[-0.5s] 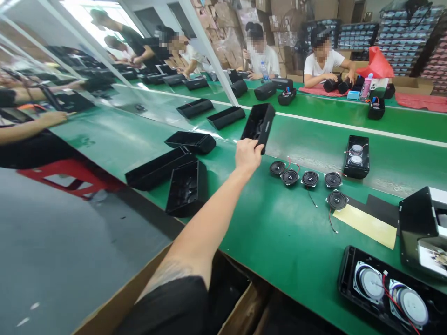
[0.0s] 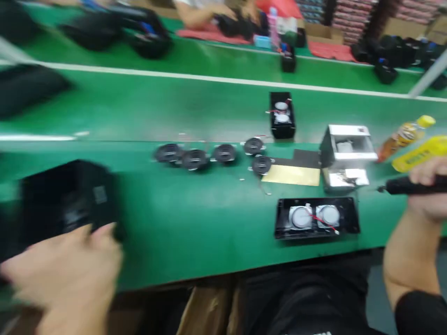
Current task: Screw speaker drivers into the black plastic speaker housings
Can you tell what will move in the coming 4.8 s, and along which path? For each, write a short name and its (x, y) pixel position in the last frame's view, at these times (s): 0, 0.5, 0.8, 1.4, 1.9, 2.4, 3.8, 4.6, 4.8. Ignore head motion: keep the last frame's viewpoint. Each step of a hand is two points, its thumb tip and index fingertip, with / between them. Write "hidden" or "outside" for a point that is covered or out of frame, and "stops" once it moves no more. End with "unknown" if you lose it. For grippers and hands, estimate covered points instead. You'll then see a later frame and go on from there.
black electric screwdriver with yellow cord: hidden (418, 141) (413, 144) (403, 153) (353, 174) (331, 179) (319, 175) (380, 166) (404, 156)

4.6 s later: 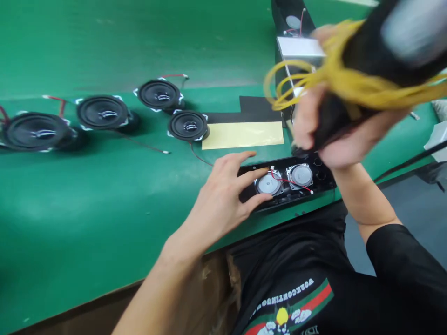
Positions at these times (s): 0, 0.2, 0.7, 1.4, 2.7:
black electric screwdriver with yellow cord: (363, 79) (398, 67) (394, 55) (395, 54) hidden
left hand: (270, 191)/(268, 172) (264, 188)/(251, 161) (270, 186)/(244, 154) (271, 187)/(245, 154) (276, 192)/(252, 167)

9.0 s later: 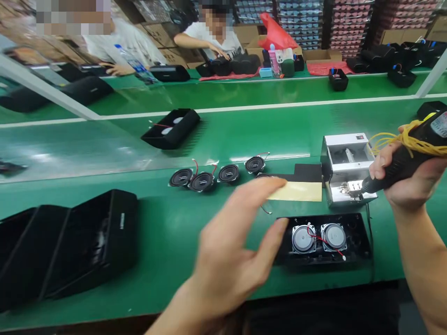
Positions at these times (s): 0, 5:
black electric screwdriver with yellow cord: (409, 158) (392, 257)
right hand: outside/(397, 155) (399, 232)/(390, 263)

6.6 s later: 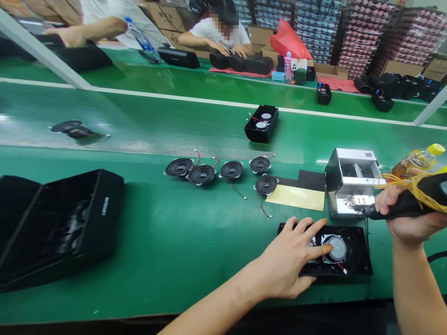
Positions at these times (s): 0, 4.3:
black electric screwdriver with yellow cord: (416, 200) (412, 214)
black speaker housing with two drivers: (325, 250) (335, 253)
left hand: (314, 277)/(333, 248) (331, 284)/(340, 249)
right hand: outside/(406, 174) outside

